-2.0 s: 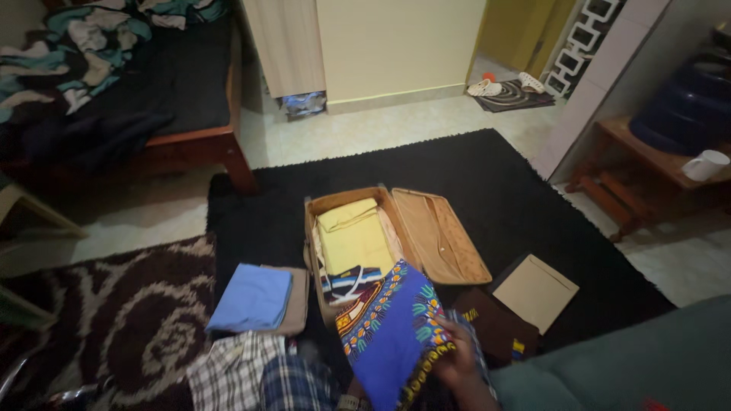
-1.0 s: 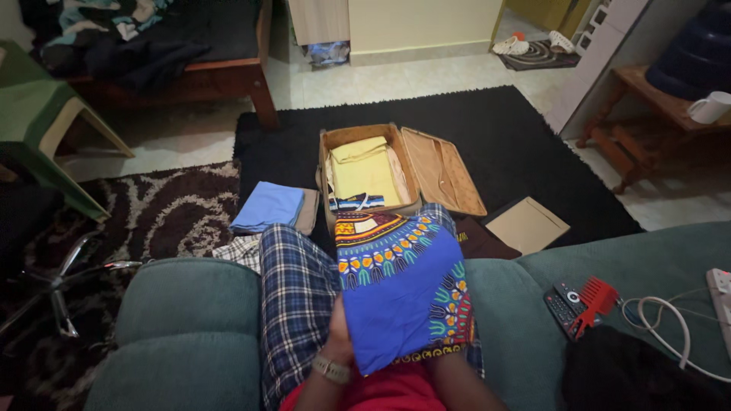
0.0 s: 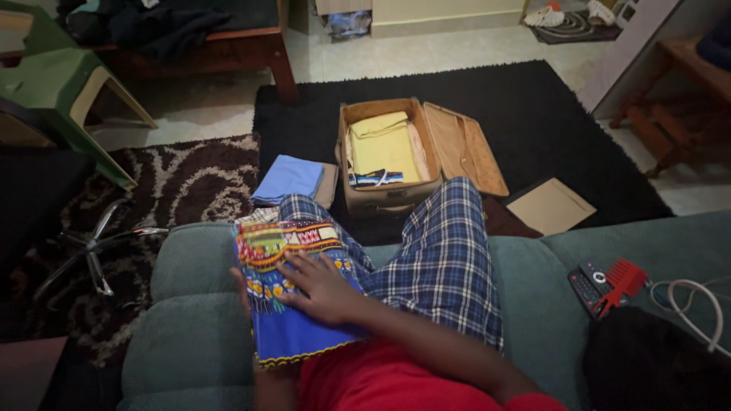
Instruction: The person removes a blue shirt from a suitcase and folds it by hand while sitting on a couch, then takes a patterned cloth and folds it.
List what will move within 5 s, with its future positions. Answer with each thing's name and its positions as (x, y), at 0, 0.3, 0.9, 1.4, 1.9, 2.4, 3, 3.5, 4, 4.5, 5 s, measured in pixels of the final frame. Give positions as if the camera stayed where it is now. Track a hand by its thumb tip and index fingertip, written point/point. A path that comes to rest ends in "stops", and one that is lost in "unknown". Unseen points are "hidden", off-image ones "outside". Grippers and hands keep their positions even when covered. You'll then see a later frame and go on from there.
blue patterned dashiki cloth: (303, 291) (302, 299) (316, 295) (322, 295) (327, 298) (324, 301) (326, 294) (348, 290) (309, 295) (298, 290) (302, 291)
left hand: (240, 271)/(271, 249) (235, 278)/(265, 259) (291, 272)/(285, 257) (307, 277)/(290, 259) (310, 280)/(292, 258) (315, 285)/(292, 261) (304, 295)/(291, 267) (274, 304)/(267, 284) (196, 312)/(177, 270) (205, 295)/(164, 275) (314, 301)/(297, 273)
right hand: (286, 298)/(283, 262) (295, 314)/(288, 283) (299, 296)/(292, 277) (314, 297)/(301, 288) (314, 291)/(303, 289) (316, 310)/(313, 293) (338, 286)/(333, 269) (418, 247)/(406, 238) (414, 262)/(404, 242) (394, 277)/(389, 252) (396, 275)/(391, 250)

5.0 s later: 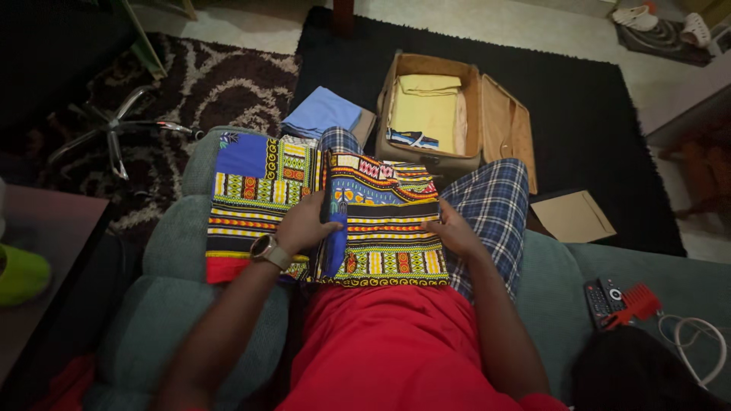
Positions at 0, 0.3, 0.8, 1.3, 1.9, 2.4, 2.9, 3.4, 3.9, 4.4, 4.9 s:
blue patterned dashiki cloth: (328, 215) (329, 214) (365, 230) (382, 245) (379, 244) (347, 226) (338, 234) (338, 233) (335, 227) (375, 243) (387, 247)
left hand: (340, 228)/(327, 196) (331, 224)/(319, 192) (351, 229)/(348, 203) (364, 238)/(371, 216) (348, 223)/(355, 198) (206, 183)/(229, 149) (179, 189)/(196, 173) (177, 194)/(201, 180) (169, 193)/(197, 180) (252, 178)/(281, 154) (324, 212)/(324, 189)
right hand: (423, 224)/(423, 199) (426, 224)/(424, 198) (474, 230)/(470, 200) (503, 268)/(518, 242) (451, 251)/(482, 223) (293, 262)/(302, 212) (220, 266)/(227, 222) (209, 262)/(215, 223) (198, 292)/(194, 240) (309, 206)/(285, 198) (392, 197)/(404, 184)

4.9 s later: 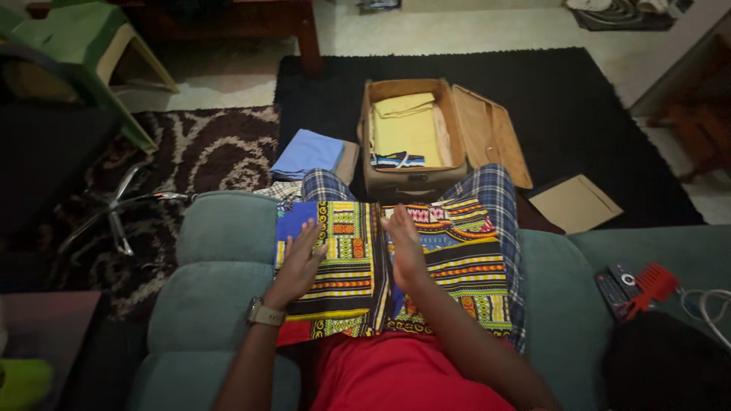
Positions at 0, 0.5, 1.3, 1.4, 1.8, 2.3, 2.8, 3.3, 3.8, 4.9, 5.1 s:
blue patterned dashiki cloth: (392, 271) (387, 263) (392, 259) (391, 258) (395, 258) (410, 257) (418, 272) (403, 269) (390, 261) (314, 258) (311, 262)
left hand: (323, 249)/(319, 225) (342, 256)/(338, 228) (426, 278)/(415, 244) (431, 274)/(417, 238) (429, 270)/(416, 232) (416, 311)/(433, 289) (441, 374)/(456, 369) (416, 268)/(407, 253) (404, 276)/(390, 248) (336, 301)/(344, 269) (331, 302)/(342, 271)
right hand: (385, 221)/(395, 205) (347, 266)/(349, 228) (474, 248)/(481, 216) (474, 251)/(478, 221) (477, 253)/(487, 243) (533, 324)/(517, 305) (562, 379)/(535, 358) (502, 247)/(504, 231) (490, 248)/(507, 235) (256, 283)/(247, 252) (254, 302)/(246, 281)

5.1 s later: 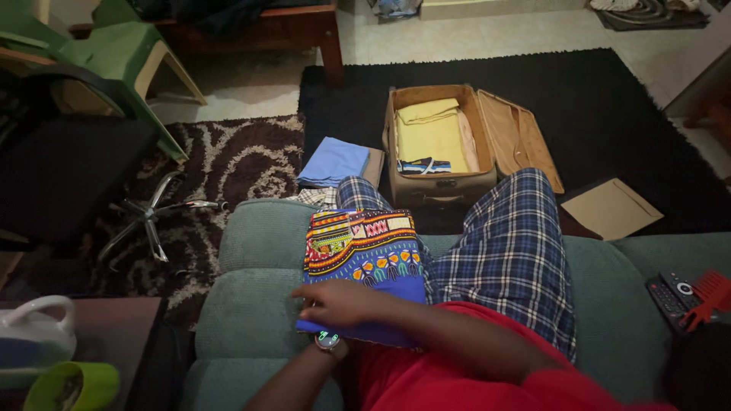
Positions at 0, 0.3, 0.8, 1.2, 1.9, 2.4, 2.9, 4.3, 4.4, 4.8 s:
blue patterned dashiki cloth: (363, 272) (358, 278) (366, 274) (379, 265) (388, 256) (391, 263) stops
left hand: (387, 313)/(395, 281) (397, 312)/(406, 282) (398, 309)/(405, 280) (419, 321)/(423, 291) (404, 348)/(450, 333) (357, 252)/(338, 233) (354, 250)/(334, 244) (360, 254)/(352, 243) stops
right hand: (308, 312)/(297, 291) (388, 240)/(390, 223) (407, 234)/(404, 240) (420, 222)/(418, 223) (424, 223)/(419, 226) (424, 226)/(418, 228) (426, 225)/(420, 226) (438, 304)/(426, 262) (440, 310)/(427, 264) (427, 280)/(450, 229)

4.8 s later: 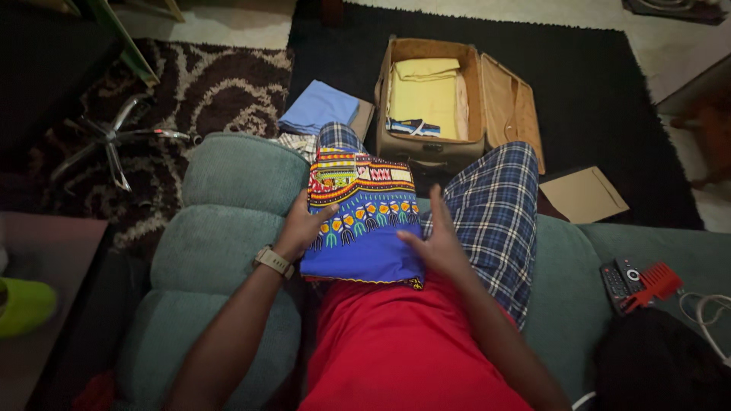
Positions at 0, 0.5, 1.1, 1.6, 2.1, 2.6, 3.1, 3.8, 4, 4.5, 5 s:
blue patterned dashiki cloth: (363, 219) (358, 216) (434, 99) (441, 99) (422, 108) (367, 90) (365, 108) (368, 115) (365, 112) (306, 64) (334, 99)
left hand: (336, 206)/(329, 191) (343, 207)/(336, 188) (449, 152)/(449, 111) (440, 133)/(445, 117) (386, 120)/(392, 111) (394, 119)/(393, 118) (389, 117)/(394, 100) (391, 117)/(393, 89) (393, 113)/(394, 92) (393, 99)/(393, 94) (373, 83)/(367, 84)
right hand: (400, 237)/(432, 190) (356, 237)/(375, 192) (465, 117)/(435, 124) (459, 115)/(450, 114) (438, 127)/(426, 133) (384, 156)/(396, 133) (401, 150)/(399, 149) (407, 138)/(412, 134) (390, 115)/(393, 109) (332, 73)/(323, 64) (337, 135)/(334, 121)

